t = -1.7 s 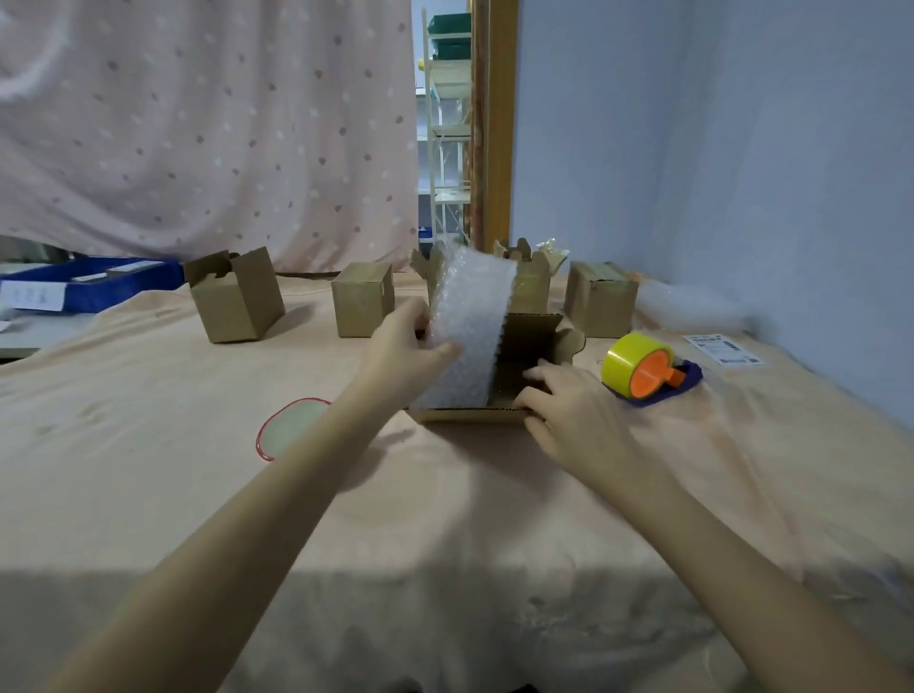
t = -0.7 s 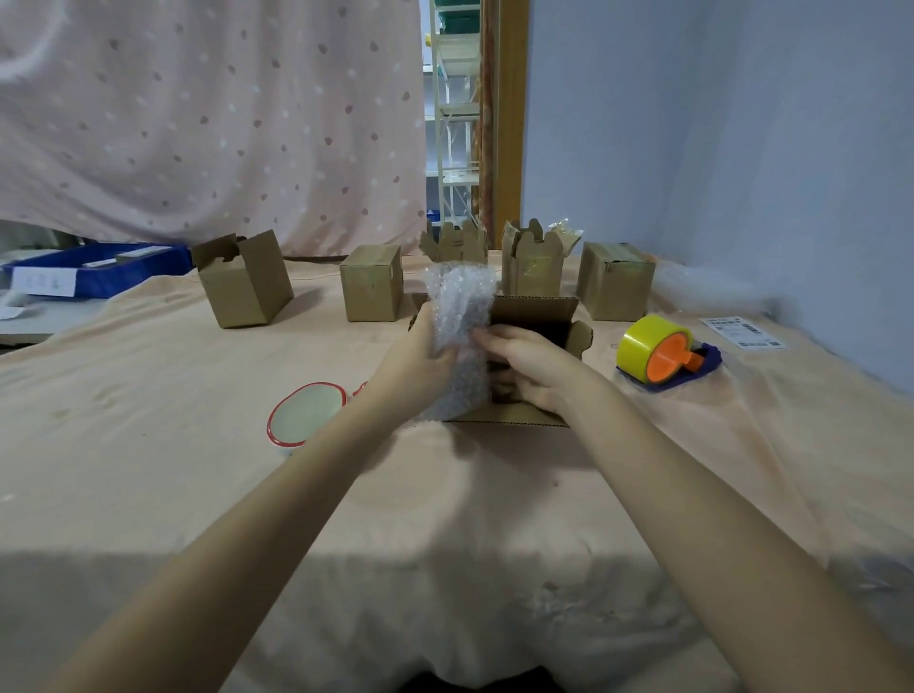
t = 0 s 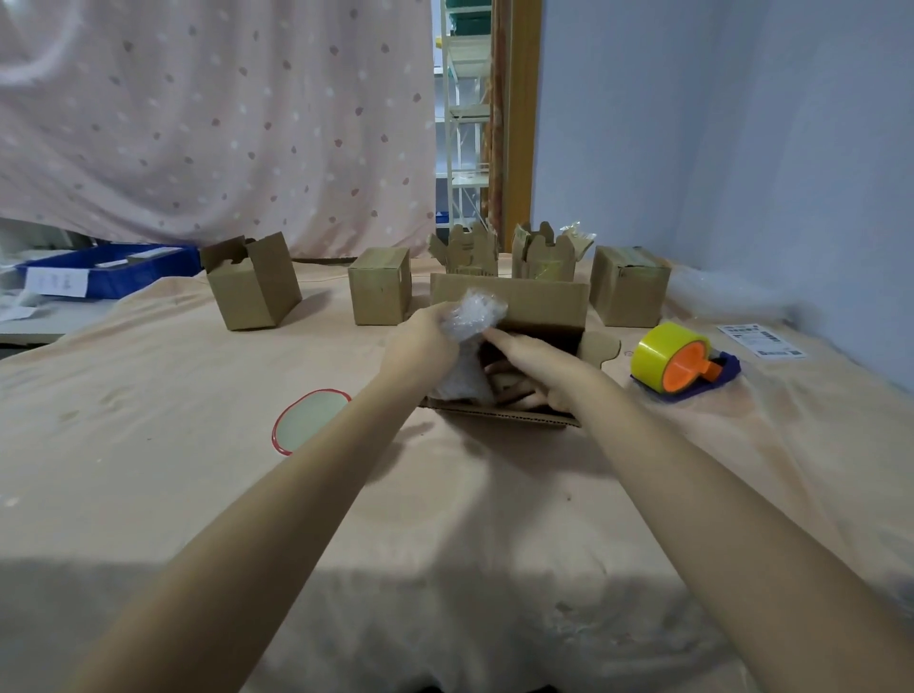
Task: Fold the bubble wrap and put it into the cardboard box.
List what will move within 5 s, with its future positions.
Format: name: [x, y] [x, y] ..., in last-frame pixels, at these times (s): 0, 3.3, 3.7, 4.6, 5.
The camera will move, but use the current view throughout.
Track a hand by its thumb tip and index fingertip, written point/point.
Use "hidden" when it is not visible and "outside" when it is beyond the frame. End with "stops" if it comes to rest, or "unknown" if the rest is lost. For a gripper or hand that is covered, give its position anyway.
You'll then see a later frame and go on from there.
open brown cardboard box: [514, 351] [509, 374] [496, 361] [485, 347] [485, 347]
clear bubble wrap sheet: [467, 347] [463, 376] hidden hidden hidden
right hand: [477, 324]/[478, 343] [499, 392]/[481, 388] [497, 333]/[503, 330] [679, 311]/[684, 310] [812, 331]/[819, 320]

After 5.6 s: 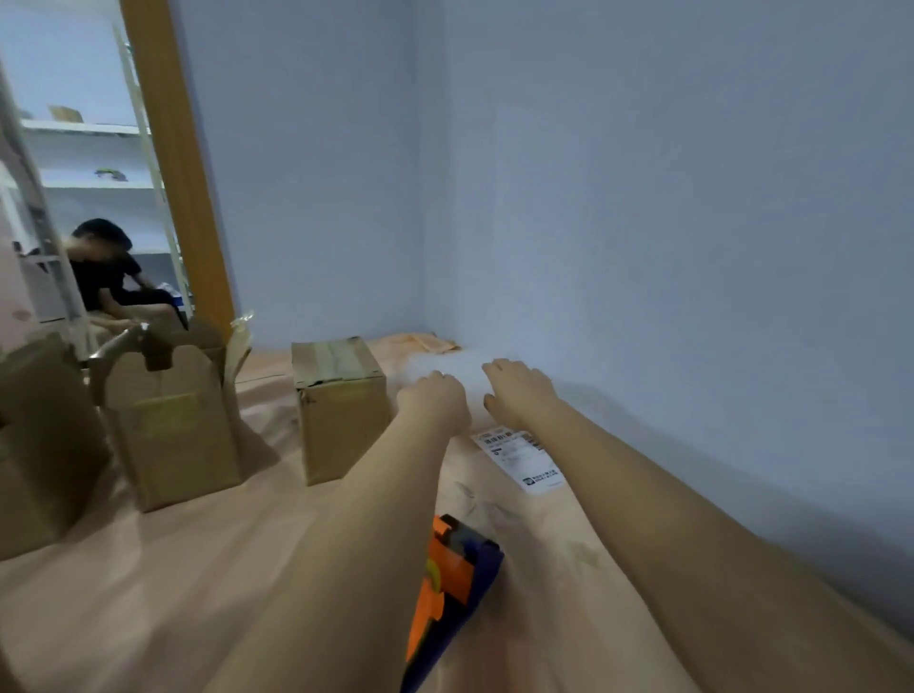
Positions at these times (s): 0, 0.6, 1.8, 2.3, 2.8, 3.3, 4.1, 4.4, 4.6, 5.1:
clear bubble wrap sheet: [464, 379] [470, 386] [535, 346] [628, 499] hidden hidden hidden hidden hidden hidden
left hand: [451, 397]/[443, 381] [449, 372]/[442, 363] [493, 360]/[477, 361] [503, 544]/[479, 524] unknown
right hand: [489, 390]/[488, 369] [492, 367]/[478, 365] [577, 364]/[577, 354] [723, 504]/[718, 479] unknown

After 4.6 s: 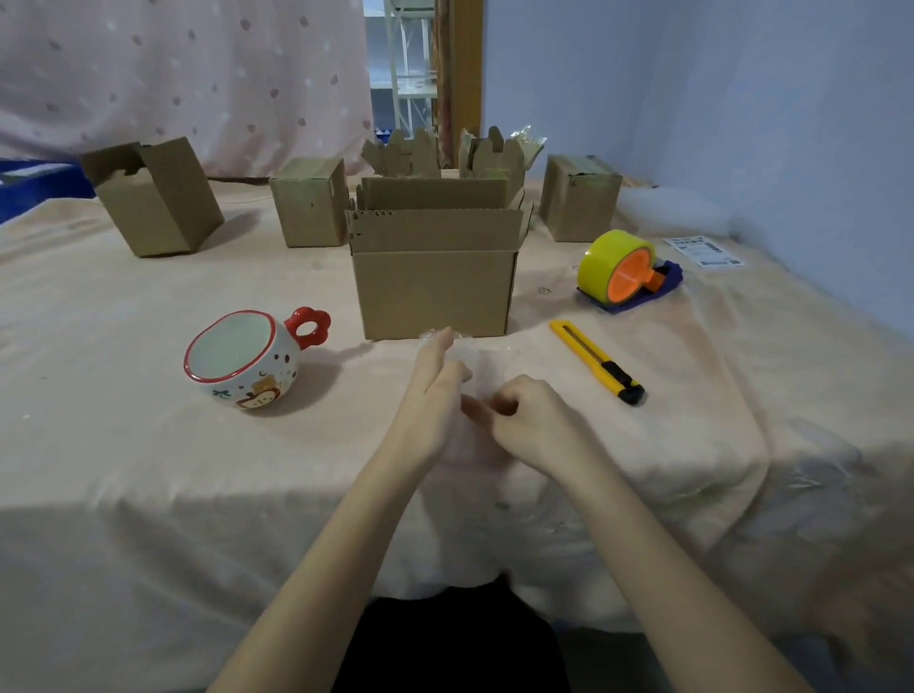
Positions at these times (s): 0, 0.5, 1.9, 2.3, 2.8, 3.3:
clear bubble wrap sheet: [474, 393] [478, 388] [478, 399] [460, 361] [459, 255] [538, 109]
left hand: [456, 367]/[451, 321] [473, 379]/[475, 336] [466, 371]/[453, 342] [451, 335]/[441, 297] [428, 183]/[414, 197] [390, 178]/[420, 189]
right hand: [456, 394]/[507, 438] [486, 388]/[495, 400] [481, 379]/[507, 321] [470, 367]/[464, 359] [463, 253]/[471, 251] [538, 100]/[570, 101]

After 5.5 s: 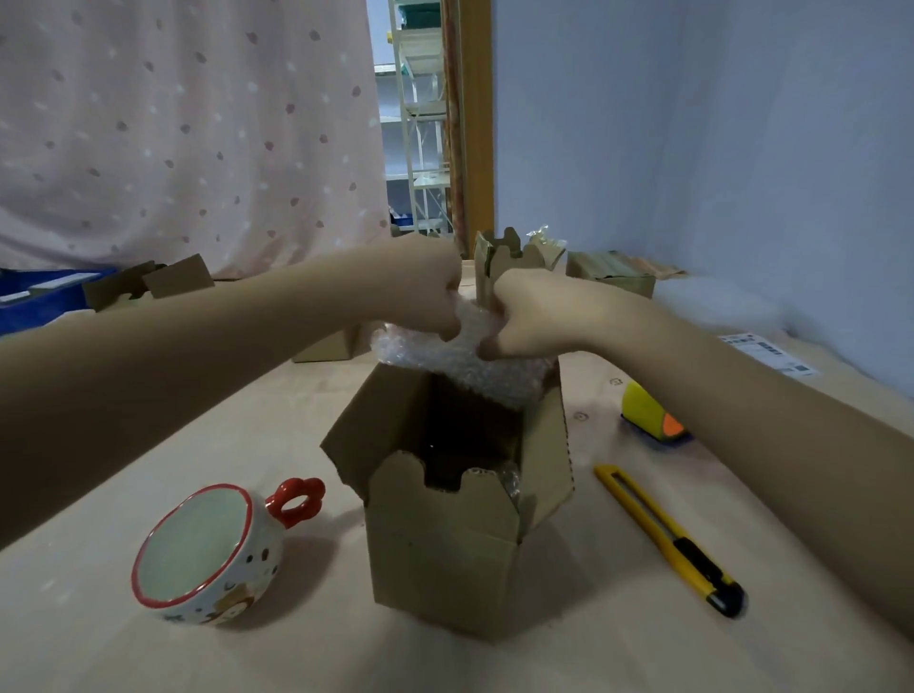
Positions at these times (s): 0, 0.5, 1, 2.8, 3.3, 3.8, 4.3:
open brown cardboard box: [450, 493] [450, 493] [455, 489] [457, 530] [456, 512] [452, 511] [444, 522]
clear bubble wrap sheet: [464, 357] [471, 384] [474, 420] [489, 422] [496, 443] [465, 436] [468, 441]
left hand: [458, 323]/[438, 318] [480, 337]/[466, 342] [481, 418]/[484, 365] [447, 393]/[475, 414] [478, 434]/[491, 458] [400, 462]/[420, 433] [433, 429]/[458, 420]
right hand: [478, 346]/[517, 338] [484, 365]/[496, 354] [504, 381]/[512, 372] [508, 338]/[484, 294] [474, 397]/[495, 322] [473, 430]/[500, 328] [484, 411]/[504, 324]

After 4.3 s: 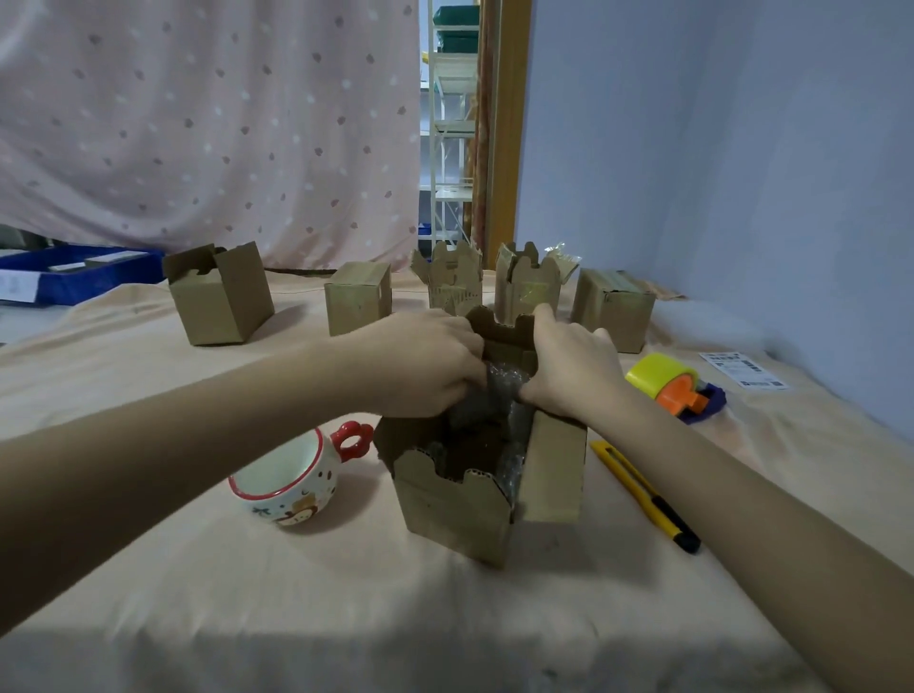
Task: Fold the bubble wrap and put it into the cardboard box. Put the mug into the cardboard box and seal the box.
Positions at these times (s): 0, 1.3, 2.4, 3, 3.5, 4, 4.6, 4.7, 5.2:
open brown cardboard box: [478, 450] [477, 403] [470, 392] [470, 392] [470, 392] [470, 392] [485, 424] [486, 424] [479, 401]
white mug with red rim and handle: [286, 477] [286, 477] [280, 475] [260, 397] [472, 256] [476, 356] [475, 395] [474, 395] [479, 381]
left hand: [477, 378]/[492, 378] [376, 413]/[382, 417] [269, 529]/[259, 420] [263, 477]/[267, 341] [460, 298]/[467, 213] [459, 405]/[460, 306] [455, 448]/[459, 348] [456, 449]/[461, 347] [455, 427]/[465, 338]
right hand: [510, 378]/[530, 313] [520, 425]/[518, 414] [347, 459]/[326, 417] [304, 429]/[307, 348] [484, 299]/[499, 253] [522, 361]/[513, 341] [542, 420]/[525, 366] [544, 418]/[528, 371] [545, 405]/[537, 382]

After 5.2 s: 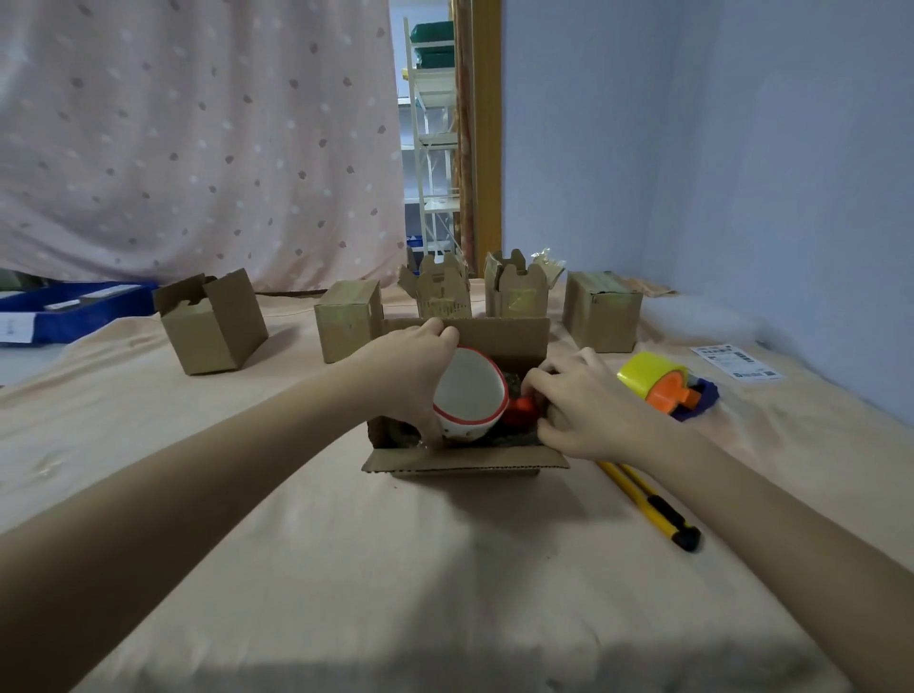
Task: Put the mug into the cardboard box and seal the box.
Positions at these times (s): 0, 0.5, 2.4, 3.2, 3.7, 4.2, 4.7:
clear bubble wrap sheet: hidden hidden [405, 436] [415, 392] [414, 393] hidden hidden
white mug with red rim and handle: [466, 394] [467, 394] [463, 414] stops
left hand: [444, 441]/[449, 352] [454, 436]/[469, 351] [395, 417]/[397, 420] [404, 442]/[409, 455] [410, 438]/[423, 454] [455, 424]/[441, 411] [449, 423]/[439, 425]
right hand: [533, 414]/[524, 391] [531, 440]/[534, 418] [500, 411]/[515, 409] [505, 412]/[522, 415] [520, 407]/[533, 416] [499, 435]/[533, 407] [504, 422]/[545, 421]

